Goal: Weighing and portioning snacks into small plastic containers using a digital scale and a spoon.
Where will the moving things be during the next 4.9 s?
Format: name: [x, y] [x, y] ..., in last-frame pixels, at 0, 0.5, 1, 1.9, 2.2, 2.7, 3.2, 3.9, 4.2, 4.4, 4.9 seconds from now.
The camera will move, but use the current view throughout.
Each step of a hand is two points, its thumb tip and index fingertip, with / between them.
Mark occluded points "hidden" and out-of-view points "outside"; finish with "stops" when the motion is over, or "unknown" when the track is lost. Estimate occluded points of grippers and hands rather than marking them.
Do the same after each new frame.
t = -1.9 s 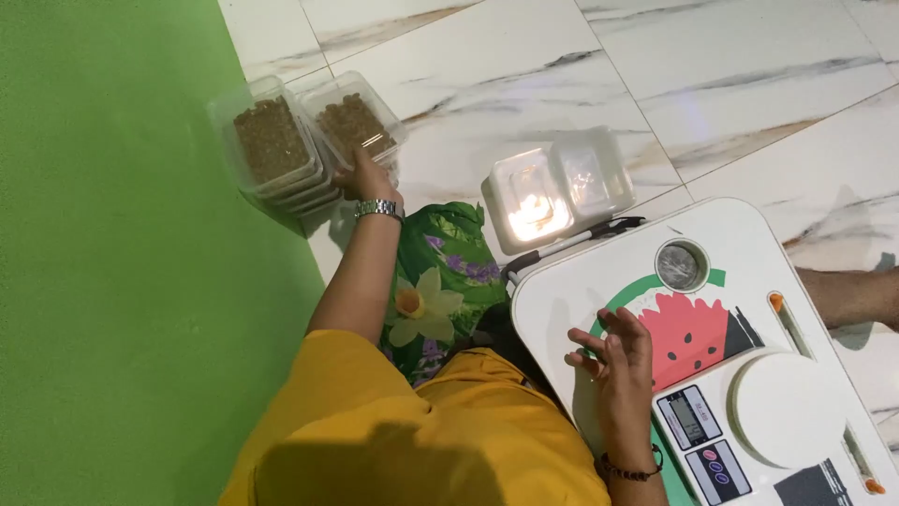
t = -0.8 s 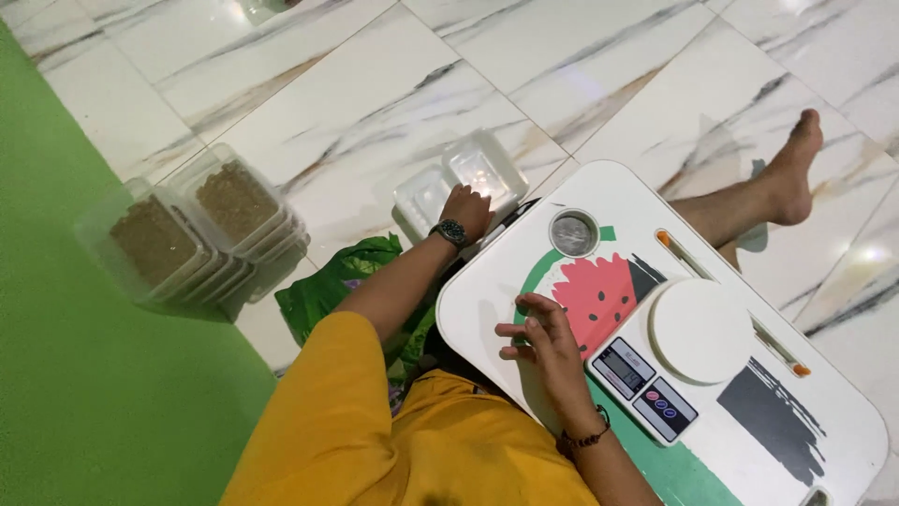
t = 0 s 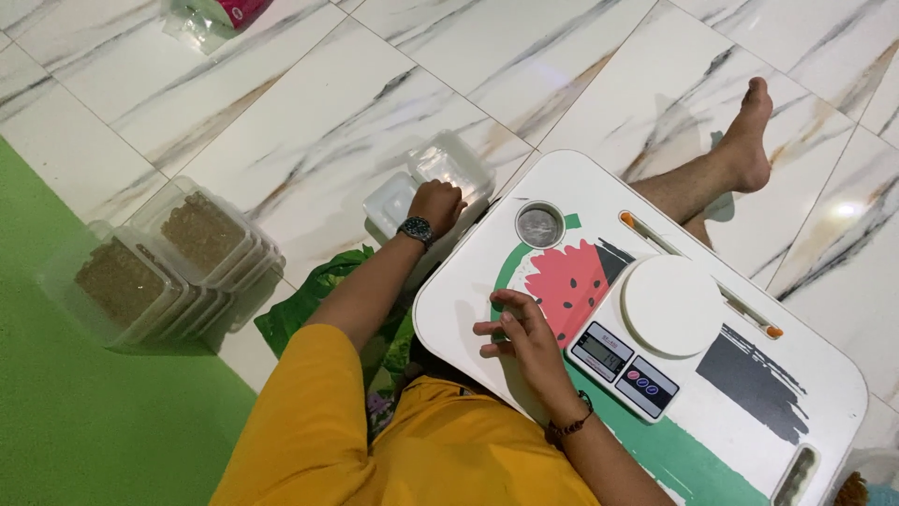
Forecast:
clear rectangular plastic container: [449, 167] [520, 124] [710, 310] [684, 311] stops
orange plastic spoon: hidden hidden outside outside outside [788, 493] [874, 490] [801, 498] [791, 493] [804, 486] [825, 478]
left hand: [462, 206]/[451, 204] [494, 143]/[500, 145] [643, 254]/[669, 265] [606, 233]/[631, 218] [588, 232]/[598, 209] [573, 226]/[576, 206] stops
right hand: [509, 314]/[501, 291] [551, 311]/[544, 281] [753, 361]/[763, 325] [849, 445]/[889, 440] outside outside outside outside [788, 497]/outside outside [835, 504]/[821, 502]

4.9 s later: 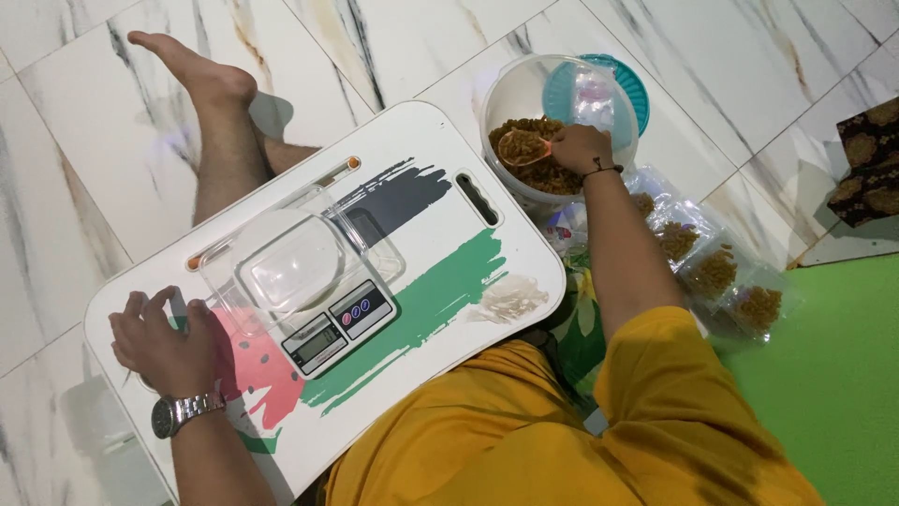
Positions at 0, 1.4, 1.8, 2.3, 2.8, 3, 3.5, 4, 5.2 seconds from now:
orange plastic spoon: [528, 146] [327, 195] [289, 224] [255, 204] [377, 129] [396, 105] [537, 124] [524, 169] [423, 118]
left hand: [197, 305]/[176, 294] [204, 296]/[175, 283] [207, 291]/[181, 279] [203, 290]/[177, 279] [203, 288]/[179, 278] [208, 289]/[181, 277] [185, 302]/[162, 290] stops
right hand: [554, 144]/[553, 150] [384, 165]/[384, 166] [346, 193]/[349, 187] [328, 170]/[321, 164] [425, 139]/[422, 129] [443, 116]/[442, 107] [568, 118]/[577, 123] [556, 159]/[566, 168] [487, 104]/[478, 108]

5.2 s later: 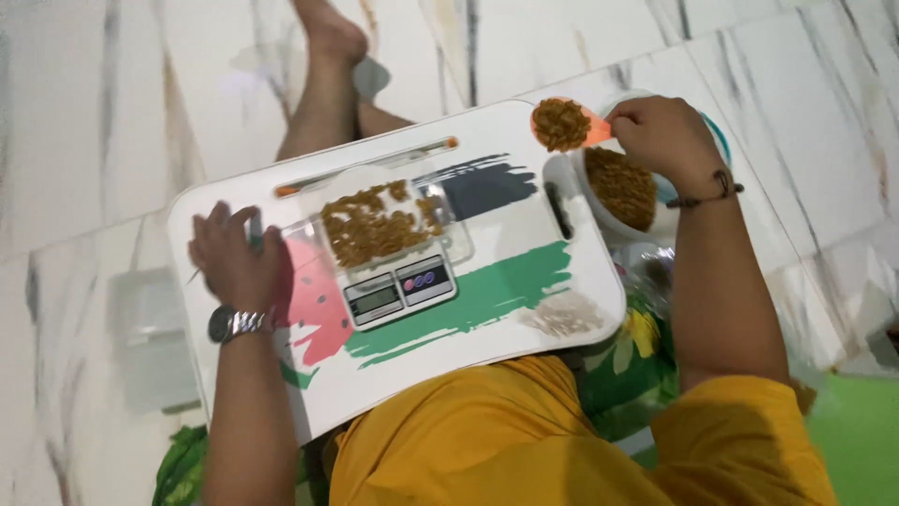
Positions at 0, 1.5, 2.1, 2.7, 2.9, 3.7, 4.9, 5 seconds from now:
orange plastic spoon: [569, 125] [418, 169] [632, 155] [455, 151] [400, 179] [409, 175] [614, 131] [629, 143]
left hand: [273, 233]/[254, 214] [279, 221]/[260, 204] [272, 222]/[254, 207] [371, 276]/[306, 181] [373, 261]/[320, 186] [367, 256]/[318, 187] [275, 221]/[266, 210] [278, 222]/[269, 211]
right hand: [630, 130]/[614, 131] [476, 161]/[477, 158] [678, 181]/[667, 166] [518, 163]/[497, 141] [455, 183]/[439, 167] [473, 179]/[459, 171] [665, 159]/[653, 149] [668, 165]/[666, 161]

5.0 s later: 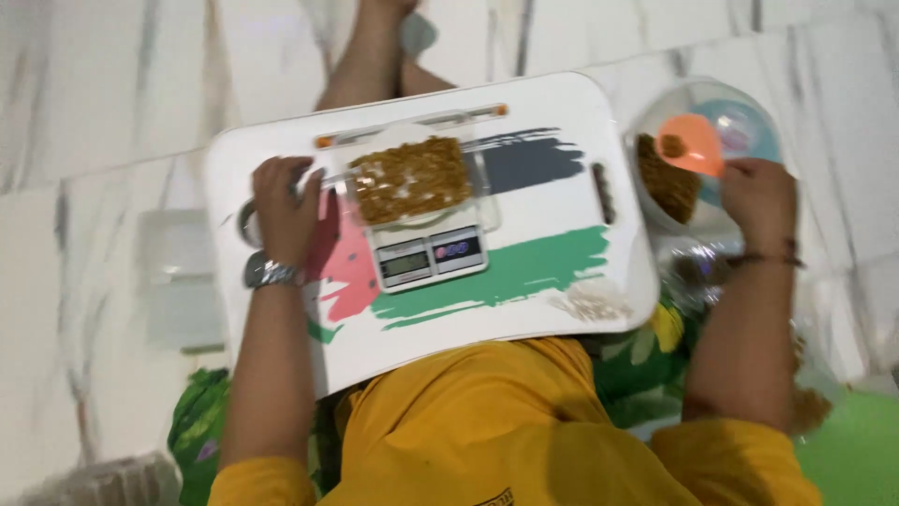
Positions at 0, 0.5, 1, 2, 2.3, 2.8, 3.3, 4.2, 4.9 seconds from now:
clear rectangular plastic container: [412, 174] [412, 174] [440, 168] [307, 268] [309, 279] [317, 285] [321, 280] [329, 279] [316, 288]
clear plastic lid: [182, 303] [182, 303] [182, 303] [196, 279] [83, 288] [143, 273] [315, 271] [325, 276] [312, 285]
orange plastic spoon: [692, 145] [660, 202] [691, 244] stops
left hand: [320, 177]/[312, 164] [323, 165]/[317, 156] [222, 154]/[210, 134] [143, 294]/[147, 292] [50, 326]/[38, 322] [107, 346]/[92, 343] [252, 331]/[240, 329] [246, 308]/[264, 318] [222, 313]/[245, 315]
right hand: [730, 174]/[727, 170] [689, 219]/[710, 222] [521, 162]/[514, 144] [369, 262]/[371, 223] [387, 246]/[389, 210] [324, 254]/[327, 213] [369, 245]/[372, 232] [368, 242]/[374, 242] [354, 263]/[359, 252]

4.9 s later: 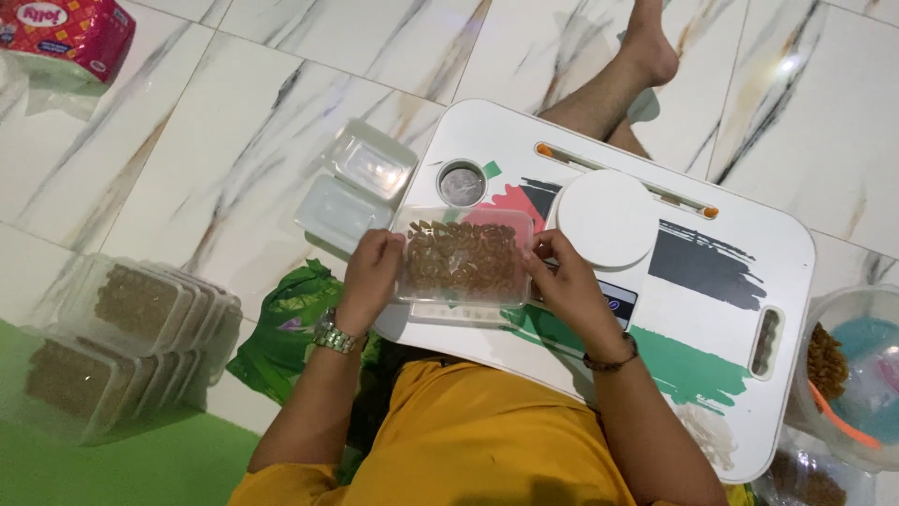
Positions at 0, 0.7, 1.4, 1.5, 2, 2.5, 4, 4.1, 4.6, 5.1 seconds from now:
clear rectangular plastic container: [462, 257] [427, 220] [129, 274] [120, 280] [113, 293] [104, 293] [121, 306] stops
clear plastic lid: [462, 253] [424, 215] [124, 271] [116, 277] [110, 289] [102, 289] [118, 304] stops
clear rectangular plastic container: [372, 160] [372, 160] [372, 160] [372, 160] [372, 160] [372, 160] [381, 119] [382, 88] [643, 226] [636, 221]
left hand: [395, 235]/[402, 247] [438, 272]/[412, 242] [134, 297]/[139, 308] [123, 307]/[137, 323] [124, 318]/[151, 320] [106, 327]/[145, 318] [363, 124]/[371, 121] [354, 116]/[372, 113] [563, 194]/[592, 199] [561, 190]/[586, 159]
right hand: [525, 254]/[526, 248] [483, 268]/[482, 254] [467, 266]/[458, 258] [464, 266]/[456, 259] [464, 265]/[456, 260] [466, 269]/[453, 261] [483, 292]/[467, 278] [498, 290]/[477, 275] [766, 257]/[734, 218] [675, 257]/[720, 215]

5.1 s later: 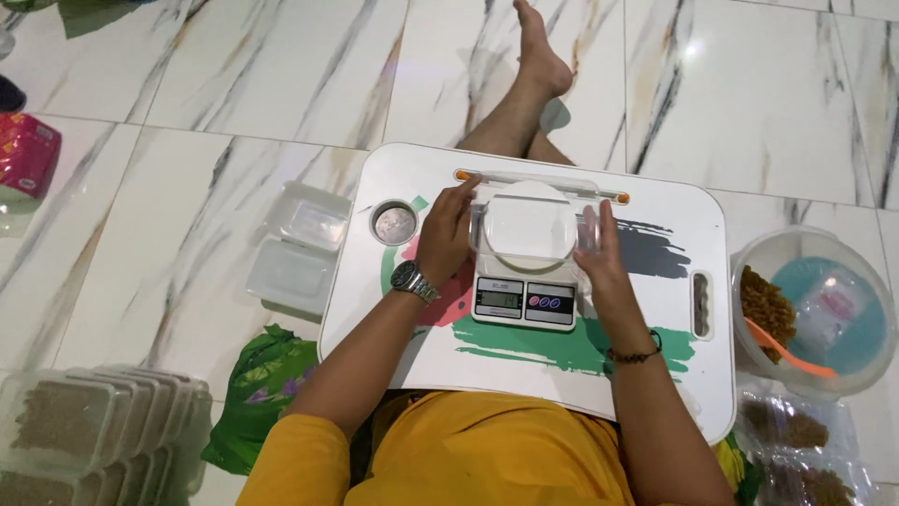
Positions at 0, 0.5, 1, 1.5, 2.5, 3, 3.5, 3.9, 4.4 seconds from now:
orange plastic spoon: [780, 351] [780, 351] [749, 327] [734, 308] [742, 278] [759, 278] [706, 205] [562, 186] [545, 183]
left hand: [465, 207]/[480, 175] [460, 207]/[464, 172] [450, 222]/[448, 202] [434, 214]/[433, 195] [448, 213]/[433, 194] [444, 210]/[439, 193] [451, 212]/[448, 193] stops
right hand: [576, 248]/[609, 200] [611, 236]/[641, 204] [762, 330]/[775, 345] [747, 314]/[761, 339] [775, 300]/[758, 321] [800, 309]/[780, 326] [764, 233]/[759, 234] [613, 204]/[612, 197] [589, 198]/[584, 184]

